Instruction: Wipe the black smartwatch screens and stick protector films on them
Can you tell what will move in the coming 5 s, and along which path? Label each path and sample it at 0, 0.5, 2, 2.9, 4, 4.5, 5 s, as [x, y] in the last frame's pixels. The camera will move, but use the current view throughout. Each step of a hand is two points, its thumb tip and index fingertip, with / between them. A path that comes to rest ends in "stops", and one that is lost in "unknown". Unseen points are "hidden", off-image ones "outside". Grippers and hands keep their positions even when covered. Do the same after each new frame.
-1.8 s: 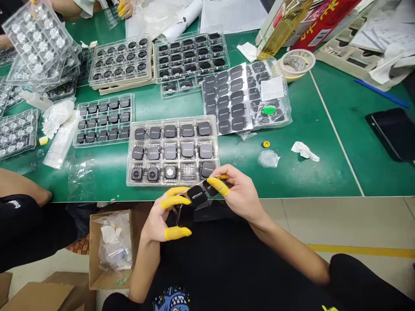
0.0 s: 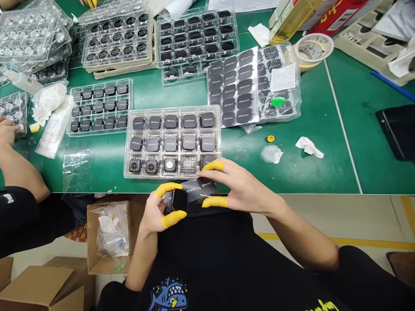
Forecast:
black smartwatch: [179, 200] [179, 202] [170, 195] [178, 193] [177, 191] stops
clear backing strip with black protector films: [196, 192] [197, 192] [192, 190] [170, 193] [168, 191] stops
black protector film: [206, 185] [209, 186] hidden [181, 191] [176, 191] stops
left hand: [185, 214]/[180, 190] [185, 216]/[181, 191] [173, 212]/[172, 186] [184, 218]/[174, 180] [182, 218]/[174, 177] [182, 215]/[173, 178] [181, 214]/[171, 178]
right hand: [201, 203]/[195, 177] [202, 199]/[198, 179] [214, 193]/[204, 199] [174, 189]/[178, 195] [168, 187]/[175, 193] [166, 187]/[172, 191] [164, 188]/[172, 192]

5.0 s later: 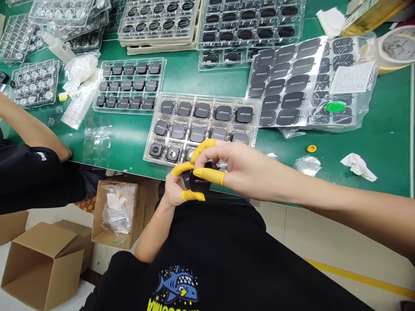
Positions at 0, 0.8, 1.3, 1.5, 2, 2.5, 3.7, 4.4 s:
black smartwatch: [196, 181] [197, 182] [196, 181] [196, 182] [196, 182] [201, 183] [203, 182] [203, 176]
clear backing strip with black protector films: [186, 180] [186, 179] [185, 179] [185, 179] [185, 179] [188, 183] [224, 205] [210, 189]
left hand: [201, 204]/[193, 166] [197, 204]/[193, 168] [199, 202]/[192, 167] [198, 202]/[192, 166] [199, 201]/[193, 167] [199, 203]/[199, 172] [205, 199]/[201, 170] [207, 183]/[205, 170]
right hand: [193, 173]/[199, 179] [190, 175]/[198, 179] [192, 172]/[198, 180] [192, 170]/[197, 179] [194, 169]/[199, 178] [192, 192]/[197, 175] [200, 177]/[193, 171] [201, 169]/[201, 170]

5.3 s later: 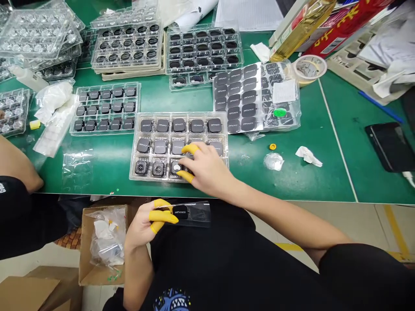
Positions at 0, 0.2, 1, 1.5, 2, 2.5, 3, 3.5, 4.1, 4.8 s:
black smartwatch: [176, 168] [176, 168] [178, 197] [191, 196] [192, 195] [191, 203] [189, 201] [193, 209] [191, 206] [195, 211]
clear backing strip with black protector films: [190, 213] [189, 216] hidden hidden [218, 229] [212, 227] [207, 226] [203, 224] [200, 221] [215, 209]
left hand: [168, 217]/[178, 222] [166, 220]/[177, 225] [186, 199]/[185, 184] [191, 205]/[188, 184] [195, 207]/[188, 182] [197, 217]/[187, 184] [200, 214]/[191, 186] [203, 223]/[192, 193] [202, 217]/[194, 191] [199, 228]/[195, 197]
right hand: [181, 169]/[183, 164] [177, 171]/[178, 165] [193, 183]/[185, 181] [185, 201]/[186, 192] [193, 191]/[195, 191] [185, 199]/[187, 197] [193, 190]/[190, 193] [192, 194]/[191, 200] [210, 203]/[209, 207] [276, 148]/[280, 155]

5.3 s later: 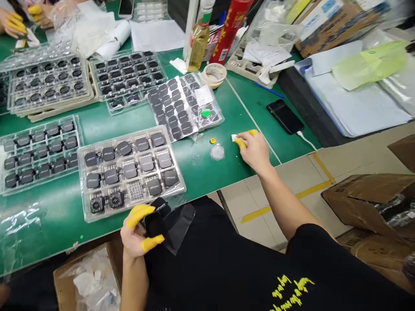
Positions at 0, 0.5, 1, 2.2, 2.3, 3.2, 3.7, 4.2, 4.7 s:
black smartwatch: [154, 226] [158, 217] [153, 222] [150, 217] [152, 221] [152, 221] [152, 221] [151, 221] [152, 217]
clear backing strip with black protector films: [174, 223] [168, 220] [161, 224] [161, 207] [163, 208] [162, 206] [161, 203] [161, 201] [160, 199]
small white wiping cloth: [236, 138] [147, 230] [141, 237] [143, 225] [148, 232] [142, 235] [137, 233] [135, 229] [141, 236]
left hand: [164, 235]/[153, 210] [172, 235]/[161, 205] [163, 236]/[153, 208] stops
right hand: [242, 139]/[238, 138] [168, 222]/[154, 227] [160, 231]/[149, 235] [164, 222]/[146, 230] [166, 227]/[153, 236] [161, 229]/[153, 233] [158, 227]/[148, 231] [156, 223]/[145, 226] [161, 229]/[152, 230]

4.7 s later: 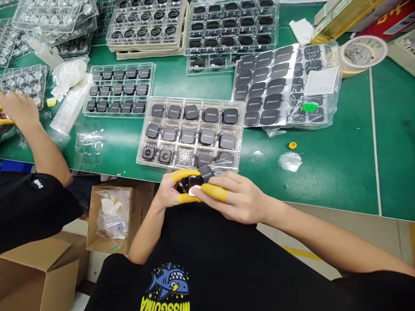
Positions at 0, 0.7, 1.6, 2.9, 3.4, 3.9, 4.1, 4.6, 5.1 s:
black smartwatch: [195, 183] [194, 183] [186, 184] [192, 188] [188, 183] [185, 180] [185, 180] [178, 185] [183, 188]
clear backing strip with black protector films: [211, 171] [212, 173] [213, 171] [214, 175] [209, 168] [209, 167] [208, 167] [202, 173] [207, 176]
small white wiping cloth: [194, 191] [192, 192] [205, 192] [187, 199] [200, 189] [182, 190] [182, 191] [196, 196] [348, 153]
left hand: [201, 205]/[198, 174] [200, 202]/[197, 174] [190, 208]/[189, 173] [195, 209]/[195, 179] [195, 203]/[191, 171] [193, 196]/[189, 171] [192, 197]/[188, 171] [182, 207]/[182, 173] [183, 216]/[187, 177]
right hand: [208, 196]/[196, 193] [204, 197]/[193, 197] [220, 199]/[199, 195] [201, 206]/[188, 204] [210, 193]/[201, 190] [194, 195]/[183, 190] [195, 194]/[182, 191] [205, 199]/[197, 199] [334, 132]/[328, 152]

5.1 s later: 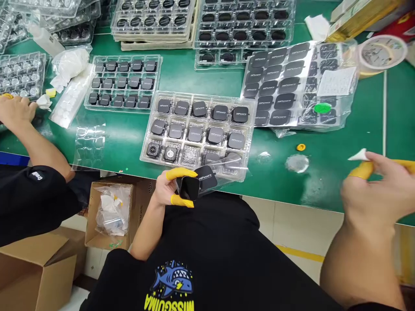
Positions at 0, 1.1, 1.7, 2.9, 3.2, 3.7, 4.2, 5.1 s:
black smartwatch: [189, 187] [200, 207] [197, 195] [199, 194] [201, 193] [198, 197] [197, 192] [194, 188]
clear backing strip with black protector films: [216, 175] [214, 182] [214, 184] [222, 205] [222, 202] [214, 189] [214, 186] [216, 184]
small white wiping cloth: [359, 155] [361, 164] stops
left hand: [190, 217]/[193, 176] [199, 233]/[211, 194] [203, 214]/[203, 183] [207, 215]/[205, 182] [210, 213]/[206, 181] [202, 219]/[203, 183] [203, 211]/[202, 180] [199, 208]/[199, 178]
right hand: [344, 134]/[336, 154] [227, 180]/[222, 176] [226, 179]/[217, 173] [220, 187]/[208, 176] [219, 189]/[212, 173] [219, 185]/[221, 182] [221, 180]/[219, 180] [225, 182]/[220, 189]

